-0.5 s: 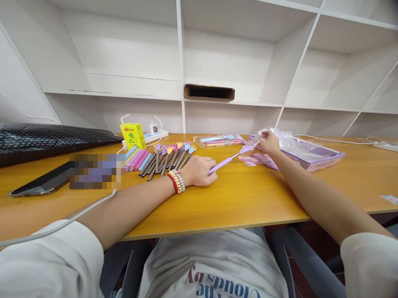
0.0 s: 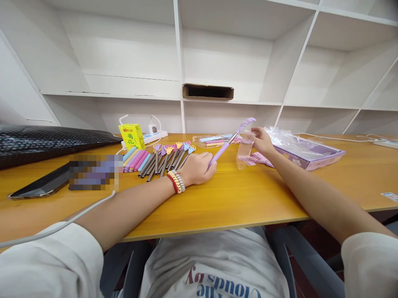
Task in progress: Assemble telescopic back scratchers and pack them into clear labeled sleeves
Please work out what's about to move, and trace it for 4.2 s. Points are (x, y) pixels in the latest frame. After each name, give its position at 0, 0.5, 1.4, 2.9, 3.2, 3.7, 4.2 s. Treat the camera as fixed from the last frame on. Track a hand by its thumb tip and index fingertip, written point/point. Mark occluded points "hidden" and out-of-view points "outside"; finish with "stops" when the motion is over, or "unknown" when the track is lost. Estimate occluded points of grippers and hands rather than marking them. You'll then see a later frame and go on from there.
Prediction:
telescopic back scratcher with purple claw: (232, 139) (237, 142) (235, 147) (233, 151) (229, 153) (226, 155) (222, 158)
purple handle grip: (218, 154) (220, 151) (220, 154) (218, 155) (216, 155) (215, 157) (212, 160)
clear plastic sleeve: (245, 149) (250, 143) (239, 177) stops
left hand: (215, 163)/(210, 166) (214, 158)/(211, 157) (215, 160)/(210, 160) (212, 159)/(207, 159) stops
right hand: (248, 135)/(251, 130) (248, 129)/(240, 140) (239, 150)/(232, 149) (235, 148)/(241, 150) (233, 153)/(242, 154) (229, 152)/(241, 155) (225, 154)/(235, 159)

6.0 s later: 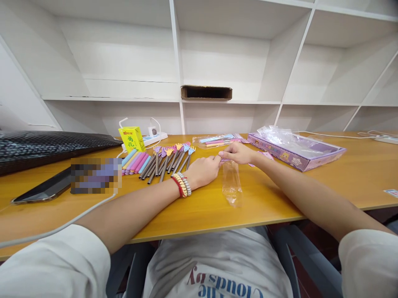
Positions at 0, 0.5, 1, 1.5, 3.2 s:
telescopic back scratcher with purple claw: (221, 158) (230, 153) (237, 151) (233, 153) (247, 136)
left hand: (221, 164)/(219, 162) (222, 161)/(218, 162) (223, 161)/(218, 162) (218, 164)/(212, 165) (211, 154)/(205, 154)
right hand: (220, 155)/(231, 162) (236, 142)/(250, 146) (254, 136)/(264, 140) (255, 136)/(262, 142) unknown

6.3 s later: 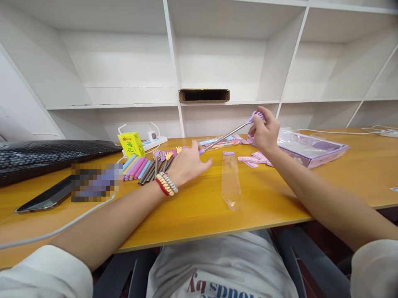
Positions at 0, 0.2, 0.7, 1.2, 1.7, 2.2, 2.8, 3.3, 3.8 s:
telescopic back scratcher with purple claw: (229, 135) (217, 145) (216, 147) (213, 132) (221, 131) (233, 128) (245, 125) (244, 122) (248, 123)
purple handle grip: (201, 152) (203, 153) (207, 156) (204, 145) (212, 144) (211, 152) (216, 156) stops
left hand: (211, 158)/(200, 151) (205, 159)/(202, 154) (210, 158)/(208, 158) (210, 148)/(210, 144) (214, 148)/(211, 151) (216, 152)/(213, 158) (225, 160)/(218, 158) (228, 159)/(221, 167) (230, 166)/(223, 160)
right hand: (256, 115)/(255, 109) (232, 135)/(232, 125) (225, 138)/(226, 133) (206, 132)/(205, 140) (216, 127)/(216, 133) (243, 107)/(238, 119) (215, 136)/(232, 143) (214, 138)/(232, 140) (218, 137)/(235, 141)

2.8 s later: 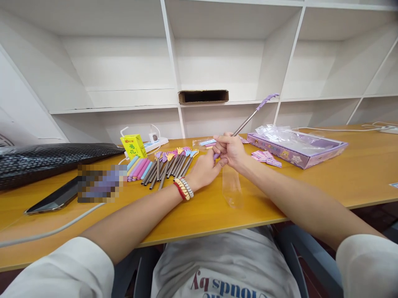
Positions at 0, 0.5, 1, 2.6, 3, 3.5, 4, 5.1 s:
telescopic back scratcher with purple claw: (244, 125) (243, 122) (246, 123) (260, 101) (300, 95) (270, 124) (270, 123) (277, 121)
purple handle grip: (216, 156) (217, 157) (219, 156) (216, 147) (117, 143) (119, 159) hidden hidden
left hand: (225, 160)/(219, 158) (228, 159)/(221, 166) (230, 165)/(223, 160) (228, 148)/(215, 161) (131, 136)/(135, 139) (137, 151)/(129, 156) (144, 157)/(133, 161) (143, 158)/(131, 160)
right hand: (214, 137)/(232, 142) (214, 138)/(231, 140) (218, 138)/(234, 141) (230, 111)/(250, 119) (292, 96)/(295, 110) (261, 131)/(268, 138) (260, 133)/(267, 139) (267, 122)/(266, 136)

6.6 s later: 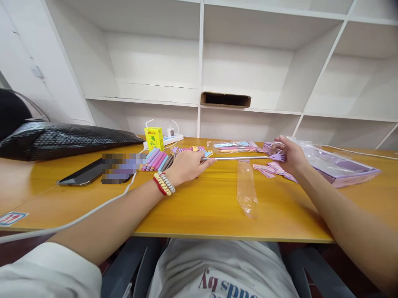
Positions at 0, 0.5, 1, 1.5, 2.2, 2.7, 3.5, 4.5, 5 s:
telescopic back scratcher with purple claw: (244, 158) (228, 171) (230, 167) (222, 157) (191, 158) hidden hidden hidden hidden
clear plastic sleeve: (246, 187) (246, 187) (246, 187) (246, 187) (246, 187) (247, 225) (233, 239) (225, 235) (199, 223)
pink paper label: (244, 160) (244, 160) (244, 160) (244, 160) (242, 159) (228, 171) (229, 181) (227, 176) (232, 172)
left hand: (214, 161)/(201, 163) (223, 173)/(208, 174) (224, 171)/(211, 172) (216, 165)/(212, 166) (190, 160)/(188, 163) (224, 183)/(223, 174) (227, 189)/(230, 185) (224, 185)/(235, 170) (225, 177)/(234, 164)
right hand: (278, 138)/(275, 144) (242, 163)/(242, 170) (242, 169)/(240, 165) (250, 159)/(249, 149) (245, 171)/(244, 164) (237, 177)/(233, 172) (233, 181)/(226, 179) (233, 174)/(230, 172) (235, 170)/(236, 173)

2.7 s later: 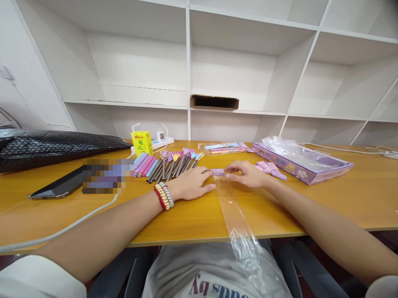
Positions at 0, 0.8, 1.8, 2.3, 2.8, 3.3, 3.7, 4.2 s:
clear plastic sleeve: (238, 225) (224, 241) (216, 237) (189, 228) (200, 231) (201, 234) (201, 233) (198, 235)
pink paper label: (219, 172) (220, 182) (218, 177) (222, 174) (255, 155) hidden hidden hidden
left hand: (214, 185)/(214, 176) (218, 191)/(221, 187) (215, 187)/(225, 171) (215, 179)/(223, 165) (208, 176)/(215, 164) (208, 177)/(217, 166) (209, 178)/(218, 165) (219, 186)/(223, 169)
right hand: (227, 178)/(224, 174) (224, 182)/(217, 180) (224, 175)/(220, 173) (225, 172)/(226, 175) (257, 156)/(260, 159) (259, 164)/(262, 162) (249, 157)/(250, 157) (223, 178)/(222, 179)

